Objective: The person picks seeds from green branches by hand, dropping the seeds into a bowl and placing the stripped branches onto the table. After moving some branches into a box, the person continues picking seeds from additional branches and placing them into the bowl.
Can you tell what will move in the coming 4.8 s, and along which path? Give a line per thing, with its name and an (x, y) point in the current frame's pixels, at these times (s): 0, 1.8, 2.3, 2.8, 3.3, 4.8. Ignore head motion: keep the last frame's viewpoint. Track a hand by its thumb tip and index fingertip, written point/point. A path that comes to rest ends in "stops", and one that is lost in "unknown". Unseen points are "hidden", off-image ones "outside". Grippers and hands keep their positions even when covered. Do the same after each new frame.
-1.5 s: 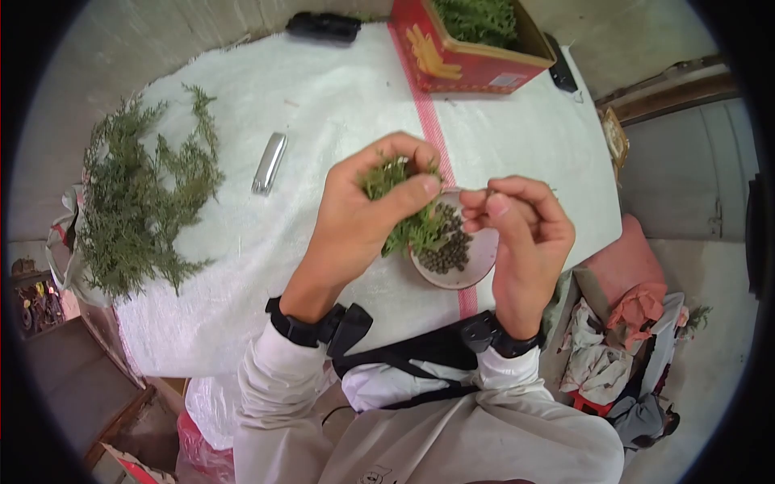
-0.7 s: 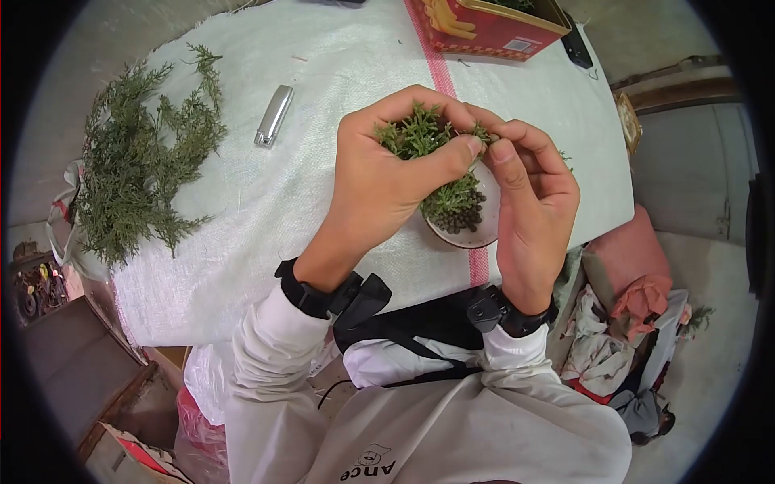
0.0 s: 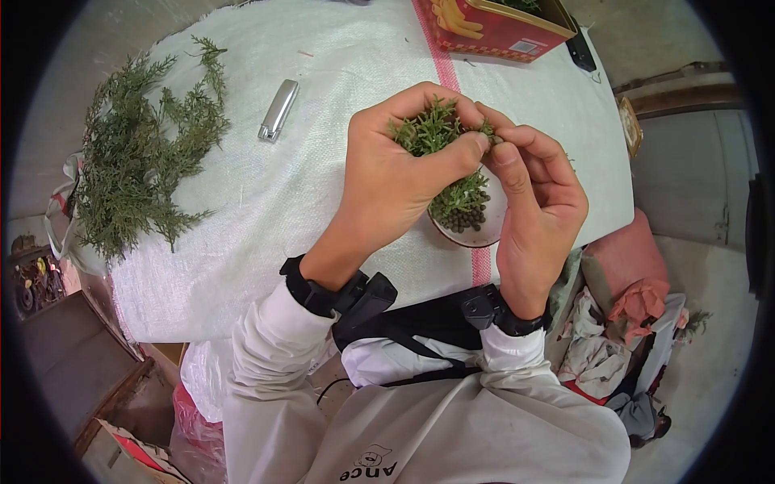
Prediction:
bunch of green sprigs: (438, 157) (452, 162) (456, 164) stops

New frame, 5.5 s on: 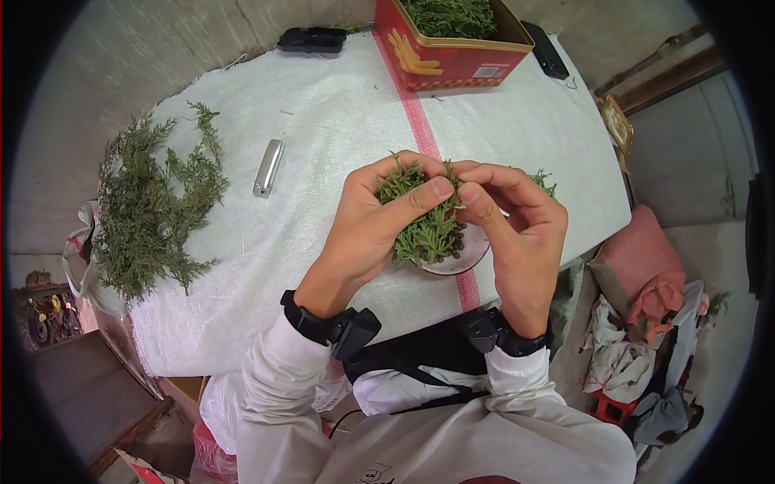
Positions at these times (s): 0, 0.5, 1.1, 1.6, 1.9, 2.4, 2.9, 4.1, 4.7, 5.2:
bunch of green sprigs: (418, 212) (396, 198) (391, 204) (374, 188) (387, 211) (381, 205) (383, 207) (365, 200) (378, 191) (436, 273)
small bunch of green sprigs with seeds: hidden (450, 202) (515, 223) (507, 228) (501, 238) (491, 252) hidden (450, 234) (517, 232) (532, 265)
green sprig: hidden hidden hidden (432, 183) (460, 173) (443, 202) (450, 206) (408, 173) (412, 208) (487, 273)
small round seed: hidden hidden hidden hidden hidden hidden hidden hidden (459, 219) (502, 249)
left hand: (442, 185)/(442, 178) (430, 164)/(433, 164) (379, 133)/(406, 160) (421, 172)/(404, 181) (446, 179)/(449, 157) (433, 177)/(442, 159) (433, 175)/(443, 147) (392, 154)/(401, 157) (419, 167)/(425, 160) (481, 244)/(476, 231)
right hand: (472, 189)/(467, 173) (483, 171)/(477, 156) (494, 220)/(479, 196) (453, 218)/(447, 208) (488, 196)/(469, 190) (465, 212)/(445, 206) (480, 203)/(463, 185) (444, 238)/(440, 228) (476, 222)/(468, 218) (514, 251)/(498, 231)

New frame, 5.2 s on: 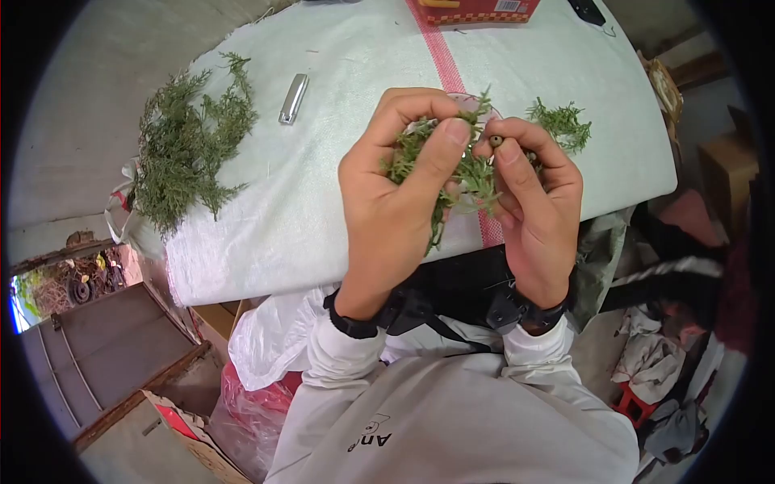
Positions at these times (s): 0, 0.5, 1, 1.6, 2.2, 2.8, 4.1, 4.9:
bunch of green sprigs: (414, 157) (462, 202) (490, 210) (484, 212) (464, 204) (454, 179) (435, 164) (392, 153)
small bunch of green sprigs with seeds: (533, 163) (567, 213) (579, 219) (577, 226) (561, 219) (544, 184) (543, 167) (501, 165)
green sprig: (475, 163) (515, 212) (535, 224) (531, 232) (515, 220) (503, 189) (491, 171) (448, 162)
small round seed: (495, 142) (525, 181) hidden hidden hidden hidden hidden hidden
left hand: (460, 125)/(461, 117) (507, 174)/(501, 156) (532, 181)/(523, 160) (525, 182)/(514, 164) (501, 173)/(491, 159) (487, 149)/(477, 137) (474, 129)/(464, 124) (433, 122)/(434, 124)
right hand: (508, 142)/(491, 124) (529, 198)/(531, 173) (545, 202)/(547, 177) (543, 204)/(544, 179) (525, 195)/(523, 173) (507, 161)/(505, 143) (507, 147)/(503, 132) (458, 139)/(459, 126)

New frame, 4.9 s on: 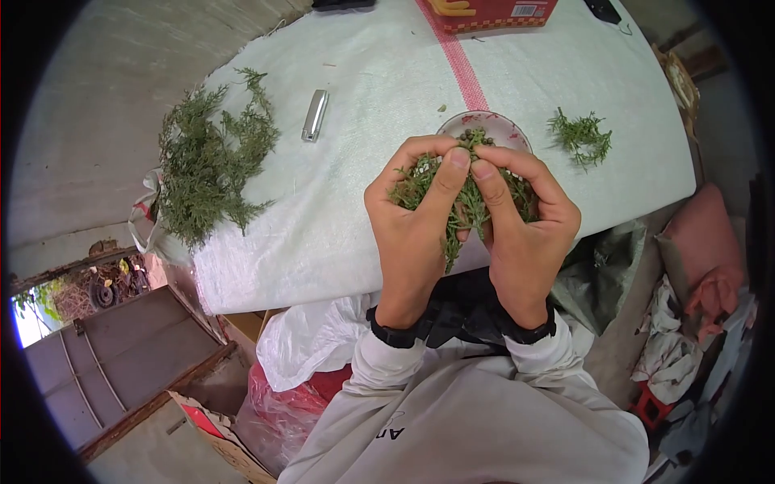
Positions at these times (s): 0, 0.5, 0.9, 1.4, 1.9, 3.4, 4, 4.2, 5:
bunch of green sprigs: (418, 185) (436, 208) (401, 196) (405, 191) (483, 226) (386, 261) (405, 268) (431, 256) (448, 241)
small bunch of green sprigs with seeds: (522, 196) (546, 185) (543, 211) (569, 216) (595, 213) (487, 172) (531, 168) (563, 172) (580, 204)
green sprig: (471, 194) (486, 177) hidden hidden hidden hidden hidden hidden hidden
green sprig: hidden hidden hidden (480, 216) (542, 166) (402, 234) (431, 243) (460, 234) (498, 236)
left hand: (457, 155)/(458, 155) (430, 138)/(454, 138) (359, 128)/(386, 152) (389, 110)/(402, 153) (538, 199)/(515, 161) (397, 226)/(406, 222) (423, 226)/(435, 220) (458, 220)/(464, 207) (497, 205)/(489, 193)
right hand: (481, 171)/(482, 156) (510, 160)/(504, 150) (557, 148)/(522, 148) (527, 200)/(522, 189) (563, 210)/(557, 208) (484, 170)/(478, 163) (481, 161)/(479, 156) (524, 159)/(515, 150) (556, 188)/(538, 166)

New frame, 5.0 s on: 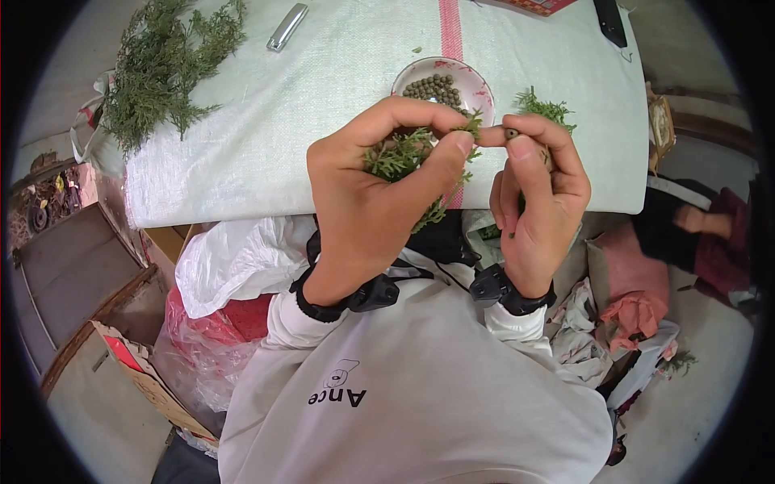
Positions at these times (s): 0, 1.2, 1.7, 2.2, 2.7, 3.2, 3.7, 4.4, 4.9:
bunch of green sprigs: (402, 160) (391, 172) (398, 181) (386, 170) (393, 172) (405, 181) (409, 187) (417, 200) (416, 199)
small bunch of green sprigs with seeds: (541, 163) (521, 192) (518, 202) (512, 187) (529, 187) (538, 196) (542, 212) (539, 220) (535, 218)
green sprig: (454, 167) (444, 169) (445, 182) (430, 187) (439, 198) (440, 212) (442, 226) (448, 232) (445, 232)
small round seed: (512, 134) (468, 143) hidden hidden hidden (485, 172) (480, 182) stops
left hand: (461, 137)/(456, 124) (442, 145)/(437, 132) (448, 155)/(442, 138) (439, 153)/(435, 141) (447, 163)/(444, 148) (459, 164)/(461, 156) (461, 177)/(460, 165) (468, 187)/(463, 172) (470, 188)/(467, 171)
right hand: (521, 140)/(508, 117) (473, 163)/(479, 138) (477, 160)/(486, 134) (469, 158)/(472, 133) (477, 165)/(479, 143) (474, 185)/(493, 162) (482, 192)/(498, 170) (479, 196)/(498, 175) (479, 195)/(495, 176)

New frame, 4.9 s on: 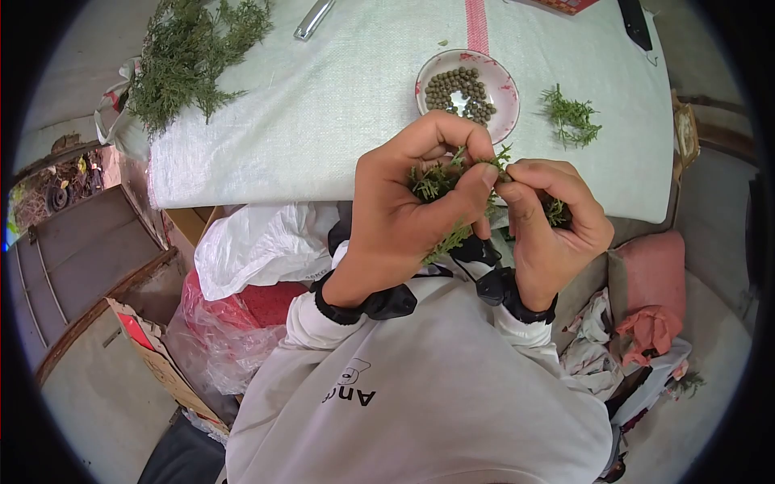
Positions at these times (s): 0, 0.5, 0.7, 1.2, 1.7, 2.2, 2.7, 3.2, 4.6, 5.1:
bunch of green sprigs: (436, 184) (435, 184) (431, 184) (410, 173) (372, 150) (361, 160) (346, 154) (354, 133) (340, 159) (319, 158)
small bunch of green sprigs with seeds: (556, 212) (550, 208) (546, 208) (538, 188) (522, 193) (477, 235) (450, 187) hidden (475, 97) (477, 94)
green sprig: (464, 220) (463, 217) (459, 217) (446, 207) hidden hidden hidden hidden hidden hidden
green sprig: hidden hidden hidden hidden hidden hidden hidden (433, 94) (385, 153) (371, 151)
left hand: (490, 176)/(488, 158) (483, 171)/(480, 158) (484, 174)/(479, 162) (464, 153)/(468, 148) (351, 81)/(384, 110) (318, 82)/(342, 120) (300, 92)/(326, 125) (390, 92)/(407, 78) (376, 124)/(377, 120) (362, 123)/(364, 118)
right hand: (500, 185)/(516, 166) (498, 181)/(510, 163) (493, 186)/(504, 165) (487, 171)/(495, 155) (522, 145)/(504, 124) (472, 142)/(477, 166) (400, 168)/(387, 138) (456, 126)/(441, 138) (468, 97)/(472, 88) (471, 92)/(473, 82)

